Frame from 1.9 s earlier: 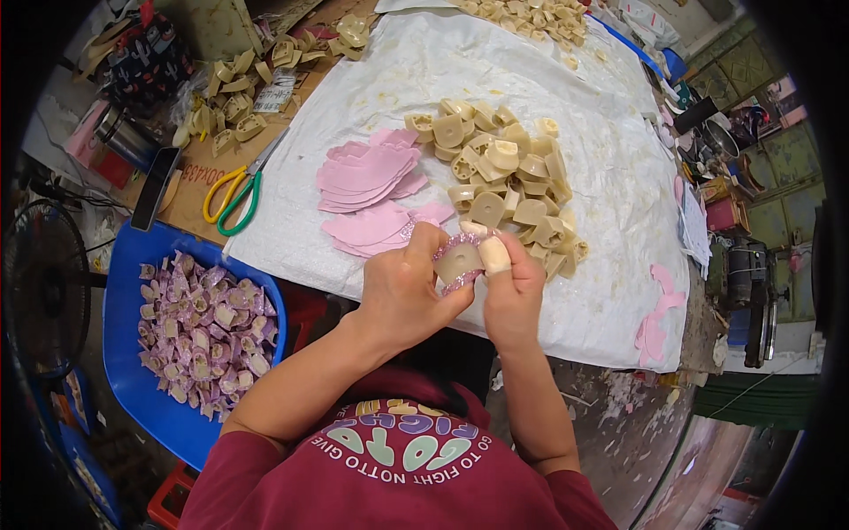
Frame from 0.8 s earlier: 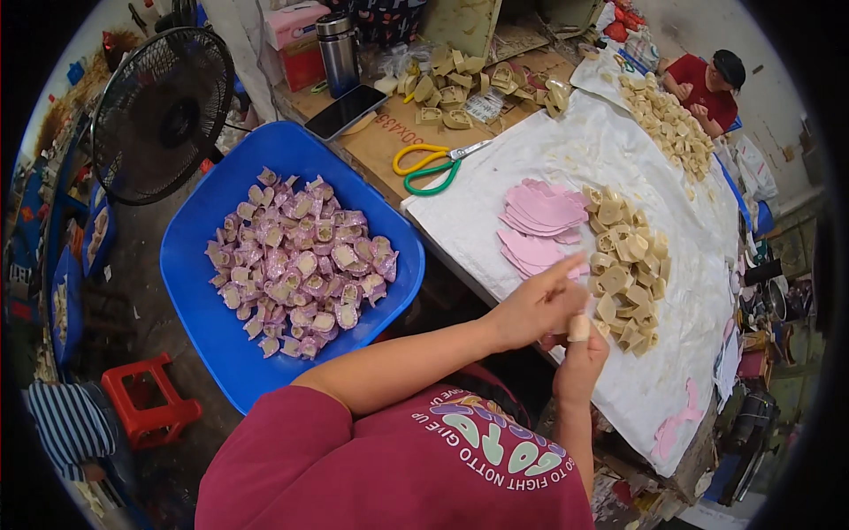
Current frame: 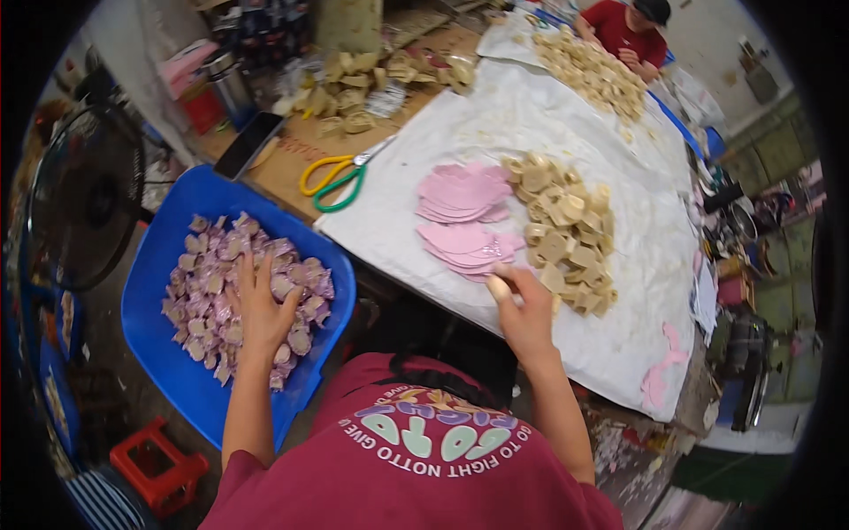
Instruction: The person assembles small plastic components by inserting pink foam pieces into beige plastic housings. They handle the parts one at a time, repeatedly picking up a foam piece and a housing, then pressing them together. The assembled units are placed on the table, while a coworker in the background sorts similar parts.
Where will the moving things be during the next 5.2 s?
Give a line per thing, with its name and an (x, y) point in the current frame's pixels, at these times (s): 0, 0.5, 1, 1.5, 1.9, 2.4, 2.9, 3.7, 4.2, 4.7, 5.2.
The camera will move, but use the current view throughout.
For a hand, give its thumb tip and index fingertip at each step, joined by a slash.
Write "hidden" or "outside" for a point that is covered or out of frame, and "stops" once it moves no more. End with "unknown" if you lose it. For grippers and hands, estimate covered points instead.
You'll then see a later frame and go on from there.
pink foam strip with glittery side: (486, 252) (481, 259) (544, 209) (478, 231) (451, 223) (458, 237) (471, 236) (467, 261) (458, 249) (535, 265) (539, 267)
left hand: (290, 288)/(268, 259) (453, 301)/(464, 282) (450, 278)/(456, 261) (473, 253)/(464, 231) (413, 211)/(419, 215) (423, 206)/(449, 211) (476, 232)/(482, 226) (445, 251)/(455, 244) (452, 230)/(470, 231) (539, 255)/(552, 263) (543, 260)/(553, 266)
right hand: (494, 284)/(497, 270) (478, 255)/(475, 248) (553, 224)/(550, 224) (497, 232)/(495, 229) (518, 224)/(520, 212) (484, 243)/(485, 222) (498, 251)/(514, 233) (512, 260)/(523, 241) (558, 319)/(570, 303) (531, 328)/(549, 308) (534, 326)/(554, 307)

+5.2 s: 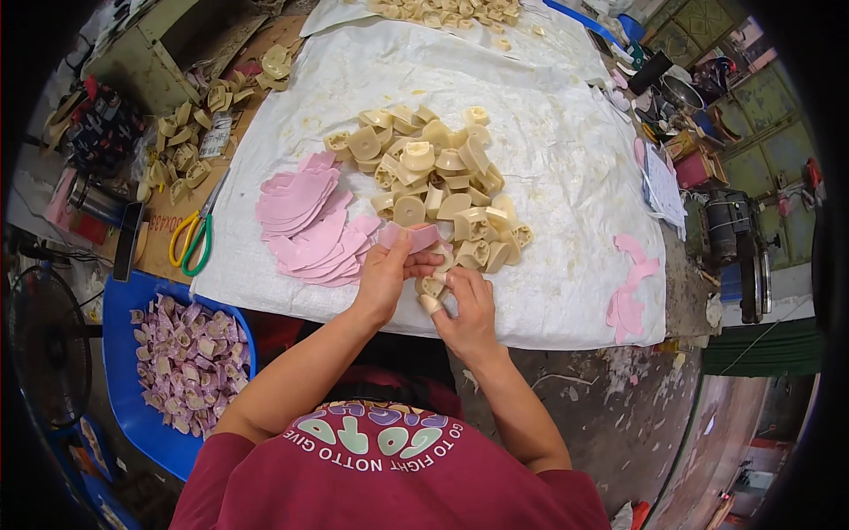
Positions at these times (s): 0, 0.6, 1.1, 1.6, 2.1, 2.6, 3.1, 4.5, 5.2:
pink foam strip with glittery side: (410, 237) (418, 241) (329, 248) (294, 269) (290, 274) (314, 269) (344, 273) (333, 302) (318, 290)
beige plastic housing: (431, 285) (471, 292) (320, 295) (323, 306) (324, 312) (334, 287) (347, 290) (343, 299) (298, 307)
left hand: (406, 229)/(429, 228) (413, 235)/(432, 233) (317, 243)/(347, 229) (287, 263)/(319, 237) (290, 276)/(330, 244) (307, 273)/(331, 256) (342, 298)/(351, 274) (321, 283)/(342, 276) (310, 329)/(300, 314)
right hand: (434, 302)/(444, 275) (476, 287)/(470, 281) (326, 306)/(323, 268) (339, 315)/(343, 287) (344, 320)/(347, 296) (364, 301)/(362, 281) (370, 303)/(364, 287) (349, 299)/(357, 288) (349, 327)/(366, 240)

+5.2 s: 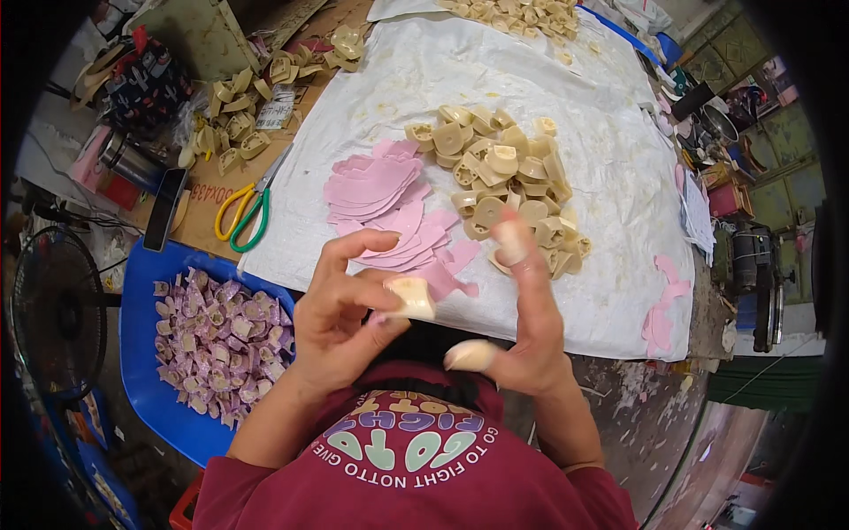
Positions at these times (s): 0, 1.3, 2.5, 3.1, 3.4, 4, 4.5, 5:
pink foam strip with glittery side: (427, 282) (435, 277) (431, 308) (443, 249) (422, 273) (421, 273) (431, 273) (439, 285)
beige plastic housing: (409, 298) (441, 282) (438, 312) (449, 248) (419, 272) (420, 276) (433, 279) (438, 290)
left hand: (411, 321)/(408, 305) (433, 299)/(439, 291) (433, 301)/(429, 295) (428, 264)/(430, 238) (393, 254)/(429, 222) (412, 241)/(417, 199) (412, 271)/(415, 209) (417, 302)/(457, 226)
right hand: (451, 321)/(484, 238) (456, 308)/(464, 279) (455, 298)/(459, 291) (479, 259)/(483, 248) (436, 282)/(431, 241) (420, 283)/(405, 240) (424, 294)/(429, 231) (457, 267)/(437, 257)

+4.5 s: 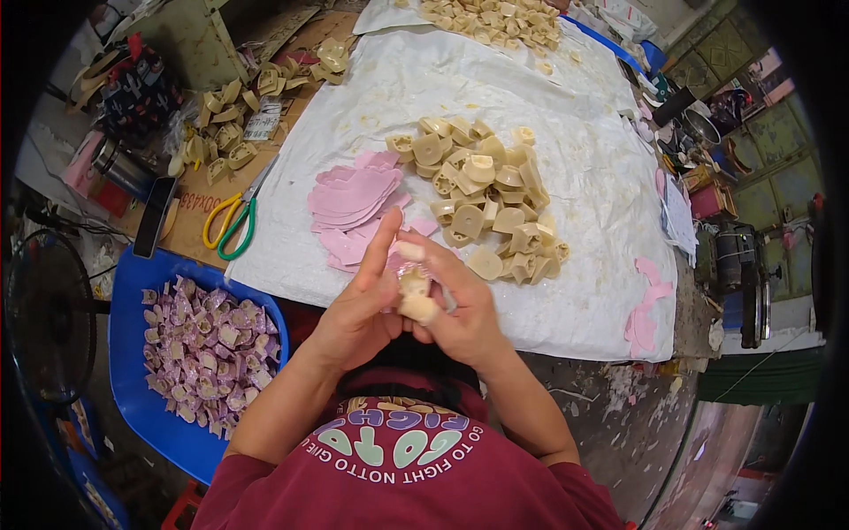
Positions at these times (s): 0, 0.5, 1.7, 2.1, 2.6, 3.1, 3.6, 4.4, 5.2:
pink foam strip with glittery side: hidden hidden (372, 239) (372, 239) (372, 239) (370, 240) (456, 203) (388, 245) (366, 267)
beige plastic housing: (484, 264) (484, 264) (484, 264) (484, 264) (484, 264) (484, 264) (484, 264) (487, 285) (407, 309)
left hand: (392, 276)/(397, 217) (398, 307)/(436, 232) (437, 291)/(407, 262) (433, 291)/(402, 263) (419, 302)/(394, 277) (224, 293)/(186, 268) (373, 273)/(362, 233) (365, 238)/(381, 228) (364, 263)/(404, 240)
right hand: (405, 298)/(410, 238) (437, 273)/(418, 263) (452, 265)/(432, 252) (442, 269)/(436, 242) (416, 294)/(415, 263) (392, 245)/(390, 232) (471, 227)/(473, 208) (487, 300)/(481, 277) (420, 312)/(430, 297)

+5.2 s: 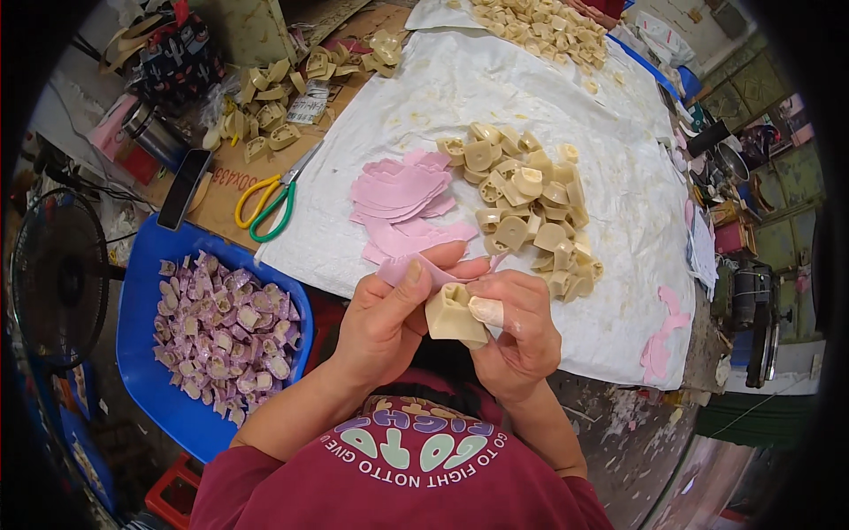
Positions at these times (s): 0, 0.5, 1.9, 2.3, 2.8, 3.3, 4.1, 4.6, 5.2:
pink foam strip with glittery side: (422, 269) (430, 268) (445, 302) (440, 307) (458, 283) (470, 298) (455, 289) (450, 304) (438, 278)
beige plastic housing: (454, 314) (457, 296) (463, 306) (456, 300) (425, 288) (452, 312) (451, 294) (449, 301) (436, 276)
left hand: (419, 265)/(457, 245) (427, 269)/(459, 255) (448, 288)/(465, 270) (441, 284)/(447, 280) (418, 307)/(412, 289) (429, 324)/(439, 315) (444, 291)/(442, 280) (448, 300)/(441, 290) (418, 262)/(434, 231)
right hand: (463, 318)/(480, 305) (469, 305)/(481, 291) (465, 313)/(471, 294) (453, 310)/(464, 297) (462, 314)/(520, 237) (495, 311)/(475, 286) (458, 306)/(455, 287) (462, 305)/(464, 297) (464, 307)/(471, 271)

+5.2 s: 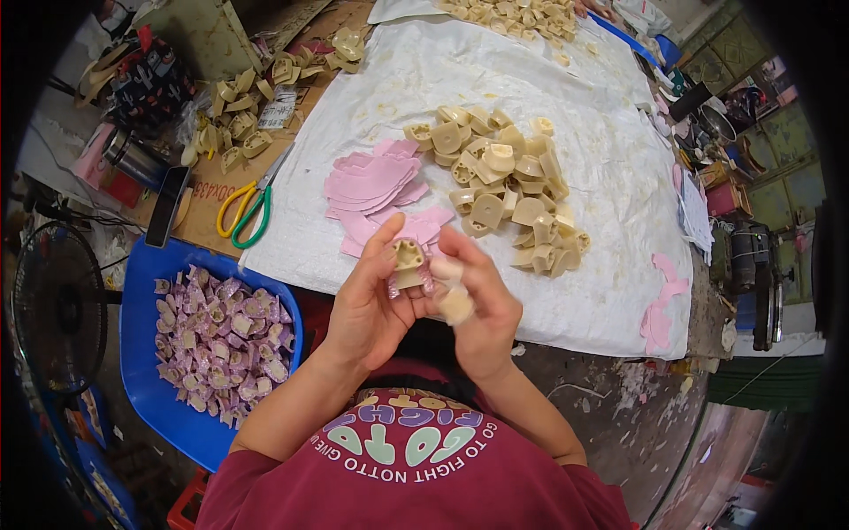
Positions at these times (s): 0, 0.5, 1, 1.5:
pink foam strip with glittery side: (410, 264) (411, 270) (415, 274) (429, 277)
beige plastic housing: (407, 262) (412, 274) (415, 274) (431, 281)
left hand: (387, 250)/(405, 218) (404, 244)/(403, 203) (404, 242)/(410, 213) (420, 283)/(414, 215)
right hand: (438, 290)/(440, 252) (419, 256)/(408, 221) (421, 293)/(412, 247) (430, 302)/(420, 248)

